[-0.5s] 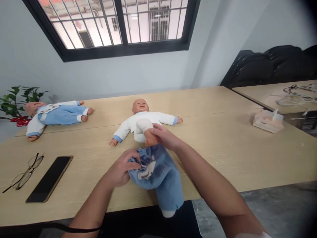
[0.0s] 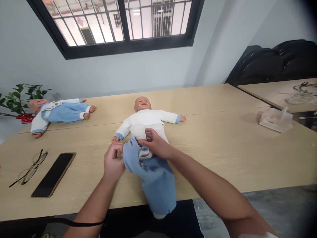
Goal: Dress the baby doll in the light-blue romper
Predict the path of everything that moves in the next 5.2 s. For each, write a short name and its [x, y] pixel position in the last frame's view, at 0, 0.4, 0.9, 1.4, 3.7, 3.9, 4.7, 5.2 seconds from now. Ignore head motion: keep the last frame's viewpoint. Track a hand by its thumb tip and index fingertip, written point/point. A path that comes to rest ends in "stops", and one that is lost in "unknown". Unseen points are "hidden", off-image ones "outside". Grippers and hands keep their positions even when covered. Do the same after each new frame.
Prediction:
light-blue romper: [153, 175] [148, 169] [145, 168] [144, 160] [151, 149] stops
left hand: [129, 150]/[123, 153] [130, 151]/[130, 144] [134, 152]/[132, 139] [129, 148]/[121, 138] [154, 144]/[148, 125] [149, 133]/[149, 129] [145, 136]/[147, 128] [144, 139]/[147, 131]
right hand: [138, 140]/[142, 130] [140, 136]/[145, 127] [137, 142]/[136, 140] [143, 136]/[148, 145] [156, 127]/[150, 124] [159, 123]/[152, 121] [153, 135]/[152, 136] [154, 141]/[153, 142]

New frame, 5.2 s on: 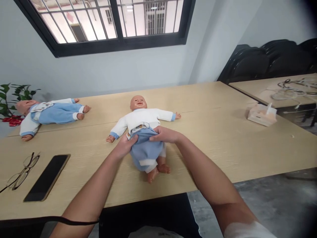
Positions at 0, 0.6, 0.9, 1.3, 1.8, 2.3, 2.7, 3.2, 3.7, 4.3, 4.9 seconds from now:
light-blue romper: [146, 147] [147, 147] [147, 146] [149, 150] [154, 153] [153, 149] [154, 146] [152, 146] [153, 146] [156, 138] [157, 139]
left hand: [140, 137]/[143, 128] [143, 143]/[147, 133] [147, 146]/[148, 134] [147, 146]/[152, 140] [146, 148]/[149, 138] [149, 145]/[154, 145] [154, 149]/[155, 138] [147, 143]/[148, 141] [149, 146]/[147, 139] [155, 156]/[154, 149] [165, 158]/[163, 146]
right hand: [149, 138]/[149, 139] [150, 133]/[149, 132] [162, 129]/[159, 127] unknown

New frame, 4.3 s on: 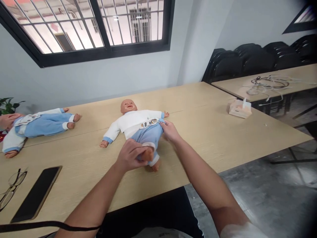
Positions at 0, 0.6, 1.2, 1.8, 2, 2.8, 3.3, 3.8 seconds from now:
baby doll in white top: [139, 128] [138, 128] [135, 129] [136, 130] [137, 130] [142, 138] [139, 137] [134, 138]
light-blue romper: [148, 139] [149, 140] [147, 142] [148, 141] [149, 142] [150, 151] [145, 150] [136, 154]
left hand: [148, 156]/[147, 149] [157, 157]/[154, 145] [134, 138]/[135, 138] [135, 151]/[139, 143] [133, 143]/[132, 142] [137, 143]/[133, 135] [149, 185]/[149, 179] [151, 190]/[153, 185]

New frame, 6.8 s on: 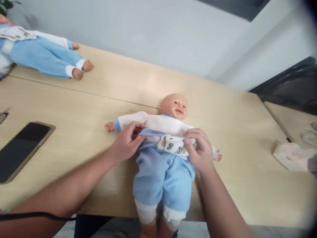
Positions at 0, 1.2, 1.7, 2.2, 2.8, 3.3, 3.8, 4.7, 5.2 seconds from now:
baby doll in white top: [167, 152] [166, 162] [166, 159] [166, 156] [162, 157] [165, 154] [164, 151] [160, 150] [174, 157]
light-blue romper: [164, 173] [160, 182] [160, 180] [161, 177] [156, 180] [163, 168] [156, 168] [156, 172] [164, 183]
left hand: [144, 133]/[144, 129] [136, 129]/[137, 126] [140, 131]/[140, 125] [139, 127]/[139, 121] [142, 138]/[149, 128] [127, 136]/[138, 130] [122, 114]/[129, 114] [143, 125]/[143, 116] [179, 157]/[180, 158]
right hand: [186, 139]/[184, 139] [162, 134]/[144, 133] [146, 126]/[149, 131] [141, 124]/[147, 129] [139, 122]/[147, 125] [164, 105]/[167, 112] [176, 113]/[173, 120] [179, 172]/[176, 167] [185, 173]/[188, 175]

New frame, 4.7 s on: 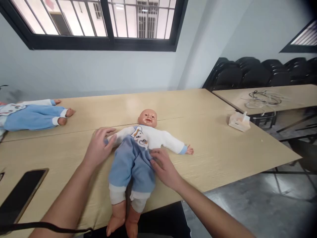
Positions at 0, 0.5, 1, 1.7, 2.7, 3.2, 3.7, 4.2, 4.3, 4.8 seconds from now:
baby doll in white top: [136, 151] [144, 150] [146, 151] [145, 153] [149, 152] [154, 154] [150, 152] [153, 156] stops
light-blue romper: [133, 165] [139, 170] [143, 169] [141, 171] [149, 169] [154, 169] [151, 171] [155, 173] [156, 173] [155, 177]
left hand: [116, 137]/[116, 131] [148, 149]/[149, 150] [151, 142]/[149, 142] [145, 143]/[151, 141] [156, 139]/[158, 138] [152, 135]/[155, 136] [149, 144]/[154, 139] [159, 142]/[159, 138] [160, 143]/[160, 138] [156, 143]/[160, 139]
right hand: [151, 160]/[148, 157] [155, 158]/[159, 160] [160, 150]/[156, 150] [158, 150]/[160, 152] [187, 142]/[191, 142] [158, 139]/[151, 137] [165, 136]/[162, 143] [169, 134]/[163, 138] [169, 134]/[163, 139] [169, 134]/[167, 141]

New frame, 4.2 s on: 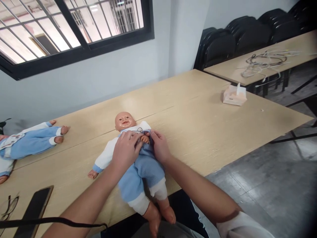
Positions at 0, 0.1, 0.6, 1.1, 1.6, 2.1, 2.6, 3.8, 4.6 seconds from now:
baby doll in white top: [138, 155] [138, 155] [136, 156] [135, 157] [133, 164] [135, 166] [134, 164] [131, 161] [133, 164]
light-blue romper: [142, 171] [142, 171] [141, 175] [141, 178] [138, 185] [143, 185] [141, 181] [136, 177] [137, 178]
left hand: [142, 140]/[143, 135] [144, 140]/[144, 135] [138, 141]/[143, 137] [147, 148]/[145, 140] [142, 156]/[144, 151] [142, 169]/[146, 162] [131, 162]/[136, 154] [129, 134]/[117, 128] [139, 126]/[129, 118]
right hand: [150, 130]/[146, 135] [149, 130]/[146, 135] [150, 129]/[150, 137] [148, 130]/[148, 138] [143, 134]/[147, 141] [139, 127]/[144, 134] [134, 127]/[139, 132] [133, 133]/[135, 137] [149, 144]/[147, 145]

